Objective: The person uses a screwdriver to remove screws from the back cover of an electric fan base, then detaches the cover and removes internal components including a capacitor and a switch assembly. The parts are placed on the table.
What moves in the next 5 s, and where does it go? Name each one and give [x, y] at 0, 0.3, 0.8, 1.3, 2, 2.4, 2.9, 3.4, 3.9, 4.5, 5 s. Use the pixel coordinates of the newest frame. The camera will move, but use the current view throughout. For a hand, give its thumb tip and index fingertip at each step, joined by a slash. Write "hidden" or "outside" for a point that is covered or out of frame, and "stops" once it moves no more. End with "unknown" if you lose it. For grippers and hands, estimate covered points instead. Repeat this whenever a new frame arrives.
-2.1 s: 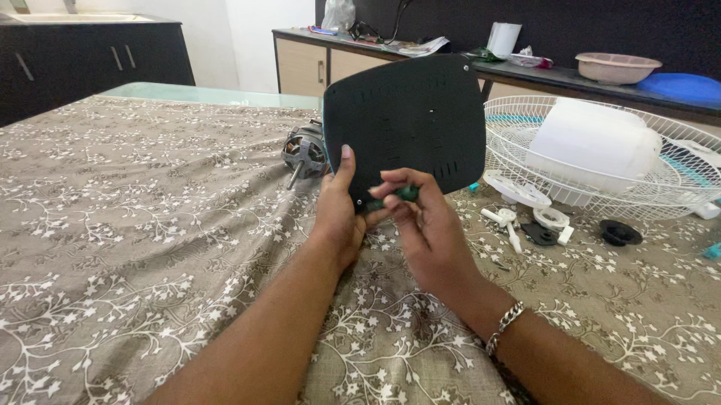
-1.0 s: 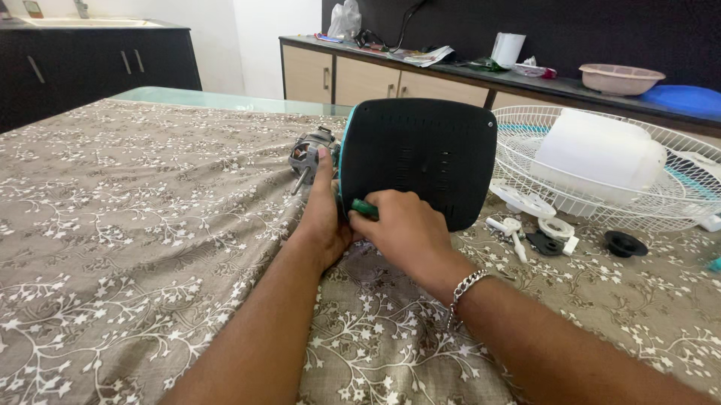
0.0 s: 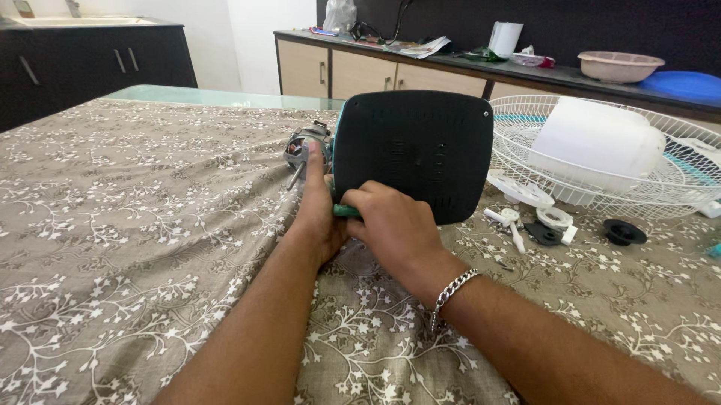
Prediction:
black vented base cover: [413, 155] [415, 155] [409, 161] [411, 157] [386, 144] [395, 169] [402, 170] stops
green screwdriver: [346, 211] [382, 195] [531, 231] [541, 210] [481, 180] [491, 195] [547, 178] [548, 137] [537, 166] [526, 146] [520, 147]
left hand: [310, 145]/[366, 174] [337, 148]/[371, 169] [375, 184]/[366, 171] [373, 179]/[363, 168] [321, 155]/[331, 163] [305, 139]/[306, 152] [317, 139]/[297, 142] [473, 128]/[493, 76] [481, 137]/[501, 105] [490, 135]/[494, 112] [486, 135]/[489, 117]
right hand: [347, 227]/[348, 211] [372, 213]/[376, 207] [512, 252]/[516, 246] [515, 219]/[524, 238] [442, 173]/[452, 190] [454, 200]/[462, 209] [548, 147]/[520, 164] [556, 132]/[537, 139] [542, 153]/[516, 161] [522, 130]/[511, 140] [522, 132]/[497, 144]

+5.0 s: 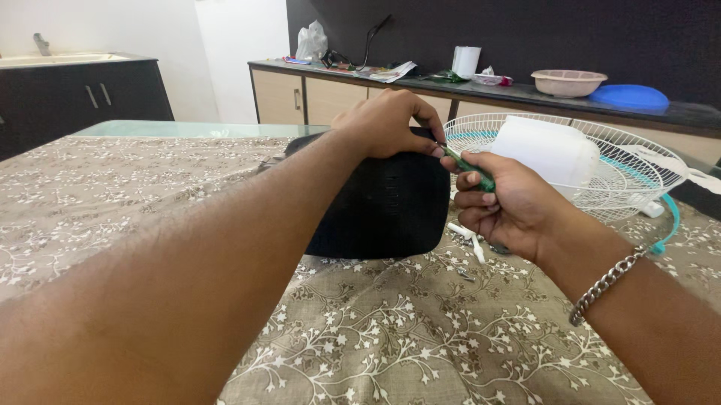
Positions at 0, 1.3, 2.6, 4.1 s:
green screwdriver: [467, 168] [475, 151] [473, 153] [469, 157]
right hand: [469, 153]/[447, 166] [463, 155]/[474, 140] [462, 156]/[473, 131] [459, 165]/[471, 126]

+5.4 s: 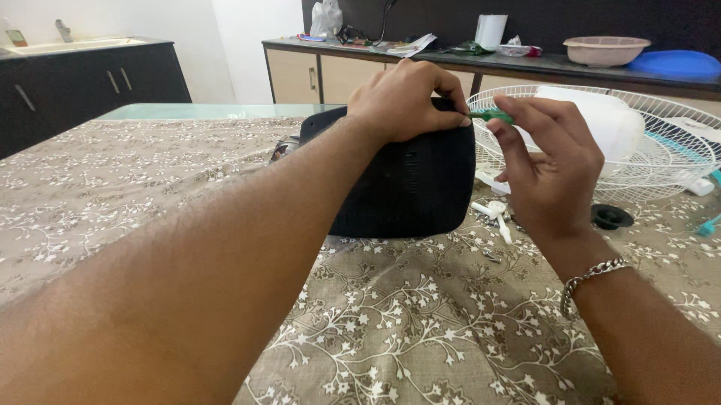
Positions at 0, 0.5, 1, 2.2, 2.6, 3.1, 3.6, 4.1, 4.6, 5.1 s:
green screwdriver: [489, 115] [489, 114] [481, 120] [476, 122] [476, 120] [487, 127] [519, 116] [542, 134] [543, 144] [533, 155]
left hand: [465, 126]/[459, 110] [465, 128]/[458, 111] [464, 131]/[466, 104] [458, 125]/[465, 107] [458, 125]/[465, 107] [459, 126]/[463, 112] [457, 122]/[466, 111] [458, 124]/[466, 110] [468, 133]/[461, 116] [507, 160]/[517, 129]
right hand: [495, 130]/[498, 106] [497, 119]/[498, 106] [495, 124]/[489, 112] [481, 132]/[486, 119] [490, 137]/[493, 122] [486, 133]/[489, 121] [530, 115]/[555, 82] [557, 114]/[564, 100] [516, 137]/[509, 143] [506, 154]/[490, 174]

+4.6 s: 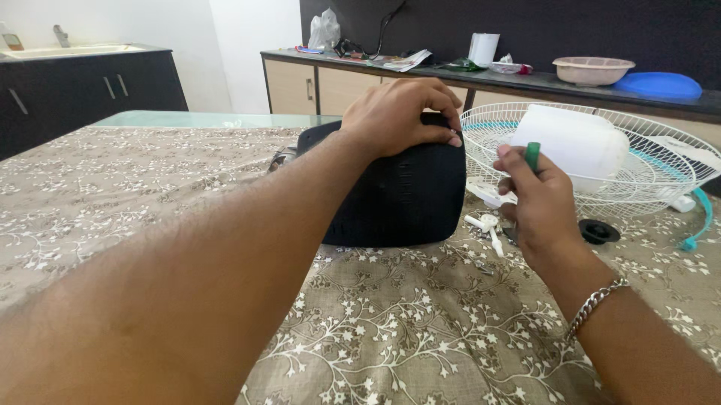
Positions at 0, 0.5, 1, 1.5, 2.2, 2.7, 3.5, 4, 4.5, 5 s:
black vented base cover: [385, 185] [379, 175] [379, 175] [378, 170] [386, 169] [384, 172] [388, 182] [359, 274] [363, 293] [363, 293]
green screwdriver: [531, 160] [521, 170] [517, 231] [535, 225] hidden hidden hidden [598, 297] hidden hidden
left hand: [459, 147]/[453, 131] [496, 175]/[506, 145] [405, 175]/[374, 125] [344, 210]/[290, 181] [353, 227]/[296, 187] [348, 218]/[297, 196] [338, 218]/[301, 200] [295, 245]/[302, 229] [270, 224]/[288, 206] [285, 220]/[293, 208]
right hand: [505, 152]/[499, 158] [496, 168]/[481, 187] [486, 245]/[486, 241] [519, 233]/[520, 214] [449, 206]/[475, 177] [430, 194]/[452, 192] [436, 208]/[448, 188] [484, 262]/[470, 240] [492, 286]/[471, 273] [496, 295]/[484, 274]

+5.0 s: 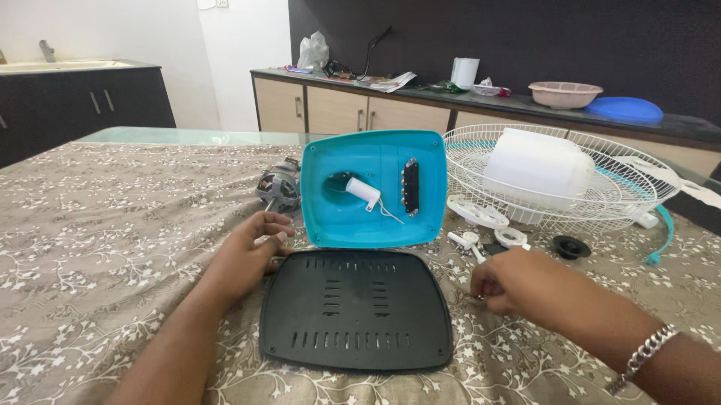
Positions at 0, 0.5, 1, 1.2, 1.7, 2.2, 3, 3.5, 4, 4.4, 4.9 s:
black vented base cover: [356, 308] [356, 308] [356, 308] [356, 308] [358, 319] [301, 338] [98, 318] [104, 326] stops
green screwdriver: hidden hidden hidden hidden hidden hidden hidden [553, 287] [545, 282] [505, 199] [383, 200]
bunch of small screws: [473, 296] [460, 285] [321, 271] [266, 265] [130, 252] stops
left hand: [281, 238]/[289, 226] [290, 244]/[291, 236] [291, 242]/[290, 235] [291, 243]/[289, 236] [296, 263]/[290, 252] [226, 287]/[235, 287] outside [73, 261]/[46, 243] [318, 217]/[286, 199] [314, 224]/[301, 201] [305, 232]/[285, 202]
right hand: [484, 310]/[472, 291] [475, 298]/[478, 290] [435, 256]/[440, 266] [421, 267]/[426, 271] [412, 254]/[427, 252] [420, 252]/[434, 253] [437, 247]/[449, 255] [516, 277]/[532, 264] [534, 278]/[540, 263] [522, 193]/[510, 203] [395, 202]/[379, 194]

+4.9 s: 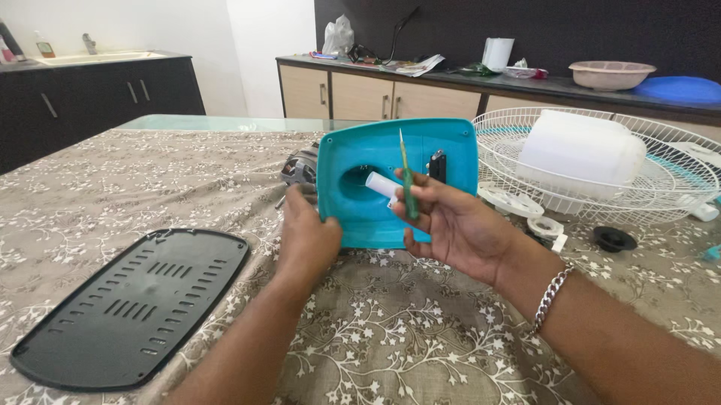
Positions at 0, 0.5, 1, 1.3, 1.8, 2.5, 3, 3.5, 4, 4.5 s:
teal fan base: [397, 182] [402, 183] [399, 183] [400, 181] [400, 181] [401, 180] [401, 180] [412, 180] stops
green screwdriver: [408, 186] [405, 233] [414, 233] [409, 236] [409, 236] [405, 230] [416, 229] [429, 231] [427, 239] [432, 228]
left hand: [328, 218]/[308, 188] [392, 218]/[387, 170] [392, 213]/[381, 185] [389, 213]/[386, 189] [391, 213]/[385, 200] [390, 216]/[387, 200] [325, 170]/[316, 173] [343, 171]/[339, 167] stops
right hand: [421, 188]/[404, 179] [411, 212]/[385, 224] [411, 214]/[401, 232] [406, 215]/[393, 231] [406, 215]/[394, 229] [405, 206]/[393, 222] [410, 210]/[393, 222] [416, 211]/[410, 233] [409, 212]/[401, 236] [416, 209]/[407, 221]

